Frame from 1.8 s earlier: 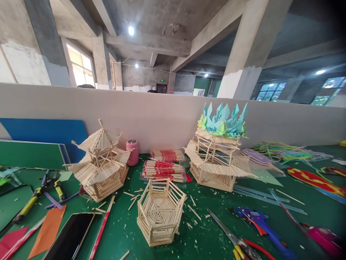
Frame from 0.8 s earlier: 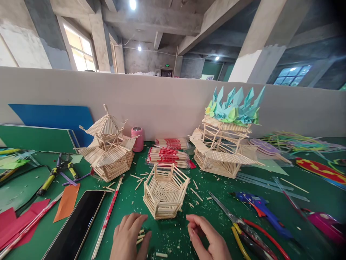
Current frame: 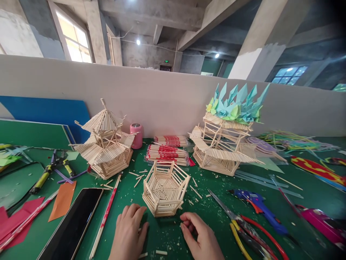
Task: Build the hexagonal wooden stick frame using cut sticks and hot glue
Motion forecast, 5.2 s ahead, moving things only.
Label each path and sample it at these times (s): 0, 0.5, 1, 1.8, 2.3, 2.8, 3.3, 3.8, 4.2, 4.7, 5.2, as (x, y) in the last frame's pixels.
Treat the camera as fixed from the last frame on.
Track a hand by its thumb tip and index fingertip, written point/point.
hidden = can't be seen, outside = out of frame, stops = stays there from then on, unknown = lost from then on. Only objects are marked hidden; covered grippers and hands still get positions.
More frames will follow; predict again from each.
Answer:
short cut wooden stick piece: hidden hidden hidden hidden (167, 244) (172, 236) (173, 238) (168, 240) (164, 242) (158, 244) (161, 244)
left hand: (142, 220)/(147, 211) (117, 233)/(117, 235) (119, 224)/(123, 234) (156, 253)/outside (151, 249)/outside (131, 245)/(134, 246) (122, 232)/(122, 244) (128, 222)/(129, 234) (137, 222)/(137, 230) (157, 244)/(156, 253) (147, 222)/(143, 225)
right hand: (183, 221)/(180, 222) (181, 229)/(177, 228) (180, 230)/(176, 230) (172, 256)/(164, 250) (175, 246)/(169, 247) (181, 235)/(177, 240) (181, 238)/(173, 231) (175, 242)/(169, 238) (175, 244)/(167, 234) (158, 239)/(162, 258) (163, 251)/(155, 249)

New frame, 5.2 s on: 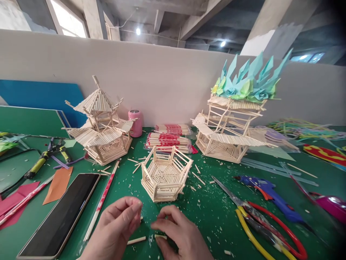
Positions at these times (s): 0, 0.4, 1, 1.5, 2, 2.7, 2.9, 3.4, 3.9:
short cut wooden stick piece: (159, 228) (161, 228) (167, 224) (168, 224) (168, 224) (170, 217) (168, 222) (171, 220) (168, 222)
left hand: (142, 203)/(139, 207) (160, 224)/(158, 232) (159, 220)/(153, 238) (158, 230)/(155, 251) (150, 215)/(146, 222) (153, 211)/(145, 233) (171, 219)/(167, 238) (168, 218)/(169, 230) (169, 222)/(169, 237)
right hand: (162, 235)/(154, 233) (163, 235)/(156, 220) (166, 225)/(165, 228) (159, 242)/(160, 249) (167, 224)/(165, 226) (170, 219)/(167, 224) (170, 226)/(165, 226) (175, 225)/(168, 216) (172, 226)/(167, 222)

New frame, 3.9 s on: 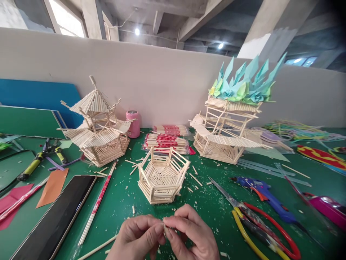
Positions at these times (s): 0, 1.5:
short cut wooden stick piece: (164, 225) (168, 207)
left hand: (165, 225)/(166, 240) (171, 204)/(169, 212)
right hand: (169, 229)/(163, 225) (270, 210)/(269, 204)

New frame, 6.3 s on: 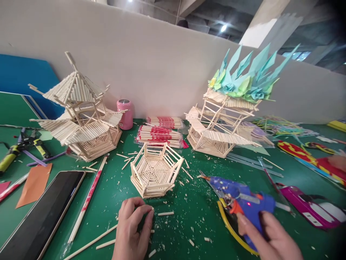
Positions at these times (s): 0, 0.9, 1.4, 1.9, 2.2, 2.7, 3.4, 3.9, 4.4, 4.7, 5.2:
hexagonal wooden stick frame: (156, 170) (156, 170) (155, 171) (149, 173) stops
short cut wooden stick piece: (153, 209) (156, 212) (152, 216) (145, 204) (144, 204) (141, 202) hidden hidden hidden hidden hidden
left hand: (149, 212)/(152, 211) (153, 214)/(156, 216) (151, 216)/(153, 224) (143, 205)/(147, 208) (140, 206)/(143, 210) (137, 206)/(142, 208) (139, 203)/(144, 204) stops

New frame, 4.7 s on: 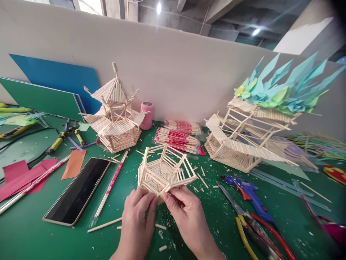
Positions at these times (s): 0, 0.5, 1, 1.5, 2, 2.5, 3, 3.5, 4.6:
left hand: (155, 198)/(160, 200) (155, 197)/(159, 199) (154, 198)/(155, 201) (154, 200)/(155, 206) (154, 197)/(157, 199) stops

